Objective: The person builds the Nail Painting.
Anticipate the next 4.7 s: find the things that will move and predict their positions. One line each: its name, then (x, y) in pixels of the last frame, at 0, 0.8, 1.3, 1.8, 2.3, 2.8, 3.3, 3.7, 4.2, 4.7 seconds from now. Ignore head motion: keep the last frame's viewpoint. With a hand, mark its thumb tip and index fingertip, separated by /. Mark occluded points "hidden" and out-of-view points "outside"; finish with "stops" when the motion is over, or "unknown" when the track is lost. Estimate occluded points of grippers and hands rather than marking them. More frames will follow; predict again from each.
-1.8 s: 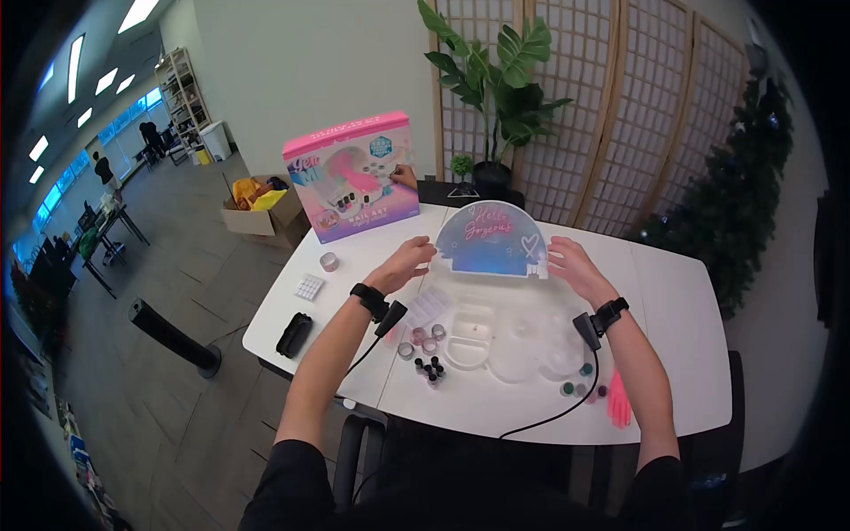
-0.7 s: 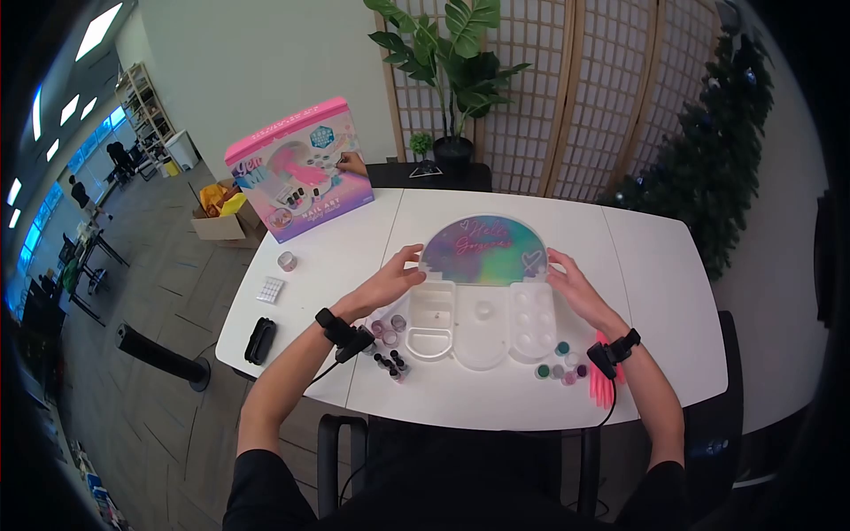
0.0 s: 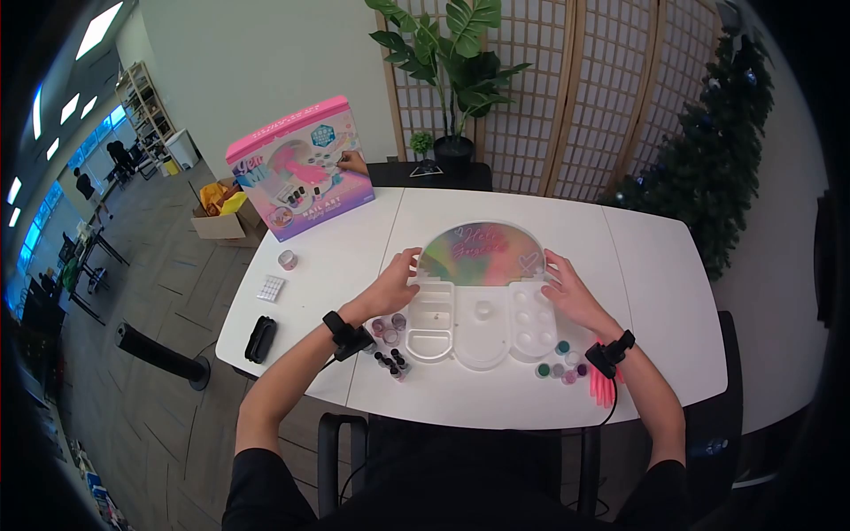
holographic semicircular backdrop panel: (481, 255) (480, 264) (479, 266) (476, 268) (478, 268) (469, 275) (453, 277) stops
small pink nail file: hidden hidden hidden hidden hidden hidden (352, 323) (353, 318) (352, 310) (409, 291)
left hand: (416, 288)/(420, 252) (417, 285)/(417, 272) (422, 263)/(428, 252) (421, 262)/(425, 259) (424, 262)/(426, 260) (424, 265)/(423, 265) (353, 319)/(336, 314) (348, 330)/(338, 331) (345, 324)/(337, 323) (395, 298)/(389, 296)
right hand: (543, 289)/(544, 252) (536, 286)/(535, 268) (545, 254)/(539, 244) (541, 257)/(536, 253) (540, 265)/(542, 263) (540, 263)/(543, 262) (541, 255)/(541, 244) (513, 264)/(510, 251) (491, 268)/(487, 263) (444, 291)/(445, 283)

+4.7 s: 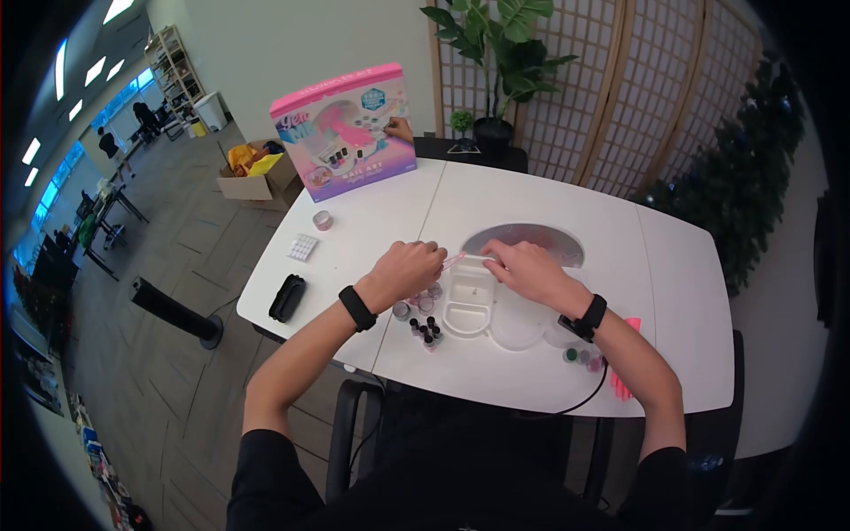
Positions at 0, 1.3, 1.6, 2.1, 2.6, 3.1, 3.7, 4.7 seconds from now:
small pink nail file: (452, 260) (471, 259) (473, 261) (472, 263) stops
clear compartment case of false nails: (424, 269) (424, 269) (424, 269) (424, 269) (424, 269) (424, 269) (432, 263) (469, 238)
left hand: (437, 266)/(430, 263) (457, 263)/(446, 254) (460, 266)/(445, 248) (466, 273)/(453, 256) (466, 274)/(455, 256) (459, 266)/(452, 246) (433, 275)/(432, 238) (470, 236)/(451, 203)
right hand: (488, 262)/(489, 256) (488, 260)/(490, 255) (489, 261)/(491, 256) (487, 264)/(492, 258) (497, 273)/(495, 273) (488, 272)/(484, 274) (496, 263)/(488, 263) (482, 254)/(484, 257)

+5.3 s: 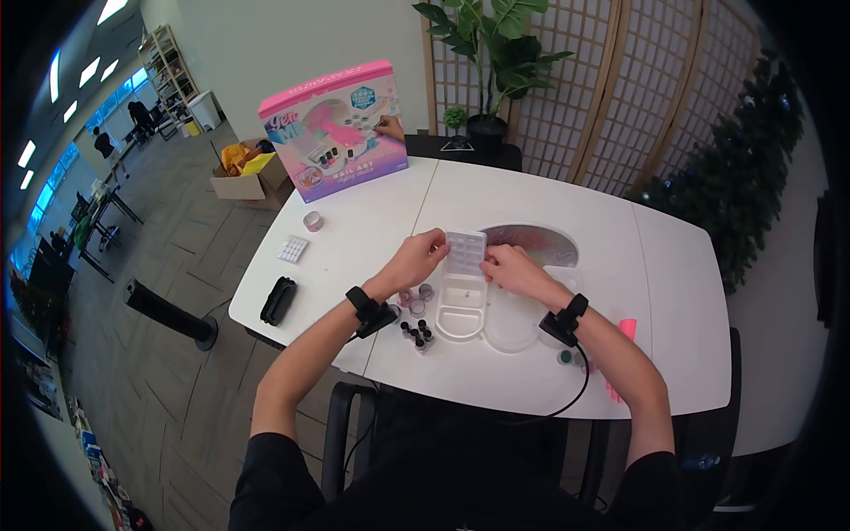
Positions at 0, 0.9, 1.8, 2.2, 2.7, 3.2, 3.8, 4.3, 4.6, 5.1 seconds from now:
blue curled nail sticker strip: (392, 313) (392, 313) (392, 313) (392, 313) (392, 313) (386, 313) (474, 401) (475, 405) (494, 377) (505, 371)
left hand: (447, 247)/(441, 248) (450, 254)/(443, 252) (450, 263)/(445, 262) (443, 258)/(442, 252) (383, 307)/(390, 300) (383, 326)/(384, 314) (462, 418)/(468, 407) (463, 411)/(475, 382) (476, 389)/(479, 365) (489, 394)/(496, 380)
right hand: (482, 263)/(486, 269) (486, 264)/(492, 266) (487, 261)/(494, 266) (493, 262)/(500, 265) (528, 351)/(526, 343) (511, 372)/(506, 365) (491, 399)/(473, 383) (485, 414)/(482, 401) (495, 392)/(500, 388) (507, 379)/(512, 383)

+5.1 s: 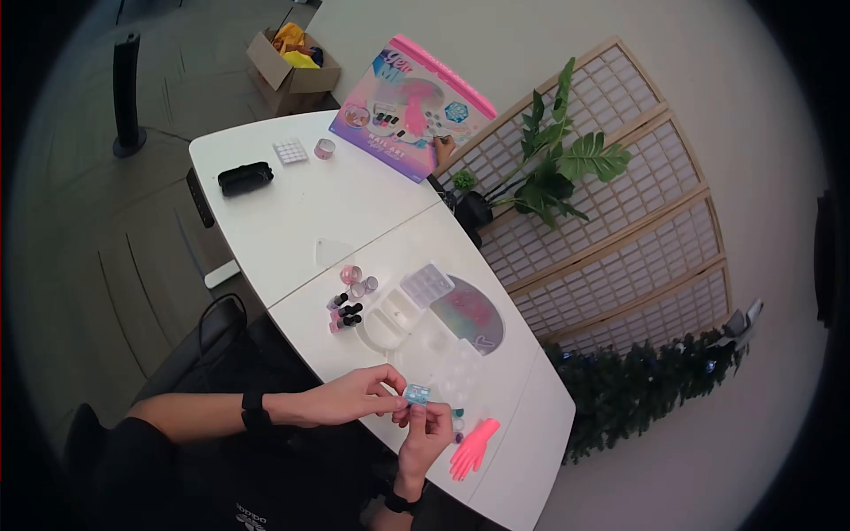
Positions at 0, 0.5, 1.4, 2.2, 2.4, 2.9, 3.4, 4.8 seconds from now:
blue curled nail sticker strip: (417, 394) (408, 388) (406, 384) (402, 391) (403, 397) (405, 393) (409, 393) (411, 369)
left hand: (403, 405)/(406, 397) (398, 396)/(398, 393) (400, 393)/(404, 384) (398, 403)/(392, 394) (398, 408)/(395, 397) (397, 406)/(395, 397) (396, 405)/(401, 394) (398, 376)/(401, 370)
right hand: (415, 402)/(415, 408) (399, 397)/(403, 394) (405, 395)/(408, 393) (407, 399)/(403, 399) (407, 402)/(403, 404) (404, 404)/(404, 403) (406, 403)/(405, 402) (406, 378)/(417, 361)

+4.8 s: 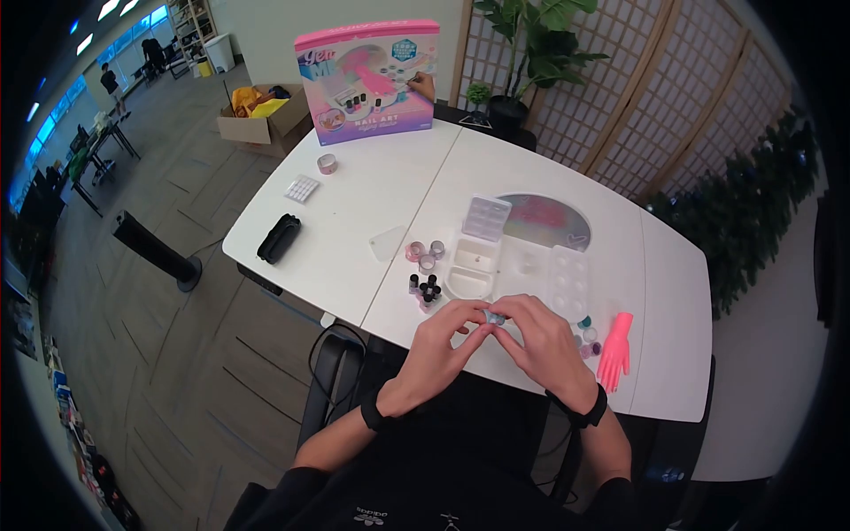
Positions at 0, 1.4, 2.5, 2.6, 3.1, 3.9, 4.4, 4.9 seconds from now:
blue curled nail sticker strip: (494, 317) (463, 257) stops
pink curled nail sticker strip: (414, 251) (414, 251) (413, 250) (412, 250) (445, 277) (494, 325) (504, 330) (501, 335)
left hand: (487, 329)/(487, 322) (390, 252)/(396, 245) (406, 258)/(412, 251) (406, 256)/(411, 250) (437, 291)/(443, 275) (477, 345)/(483, 316) (491, 357)/(486, 324) (491, 355)/(487, 334)
right hand: (495, 328)/(495, 308) (472, 254)/(468, 253) (475, 246)/(476, 240) (472, 246)/(472, 241) (457, 299)/(455, 278) (493, 343)/(501, 331) (502, 345)/(513, 335) (498, 359)/(506, 342)

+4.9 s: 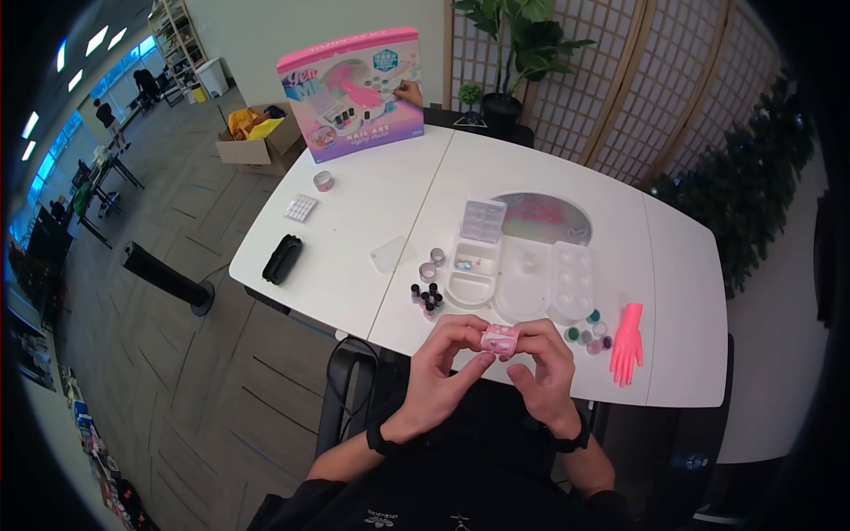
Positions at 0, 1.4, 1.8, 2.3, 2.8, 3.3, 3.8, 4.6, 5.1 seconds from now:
pink curled nail sticker strip: (499, 340) (490, 340) (487, 341) (501, 342) (496, 342) (507, 341) (495, 305) (473, 241) (467, 251)
left hand: (491, 361)/(485, 341) (477, 346)/(476, 339) (473, 340)/(476, 340) (493, 354)/(492, 347) (488, 354)/(485, 352) (493, 355)/(496, 343) (479, 314)/(483, 303) (467, 243)/(464, 243) (449, 261)/(458, 255)
right hand: (498, 365)/(505, 347) (505, 363)/(495, 339) (491, 360)/(493, 339) (498, 352)/(505, 344) (496, 355)/(502, 346) (507, 345)/(509, 337) (518, 326)/(519, 303) (475, 243)/(483, 241) (467, 251)/(477, 249)

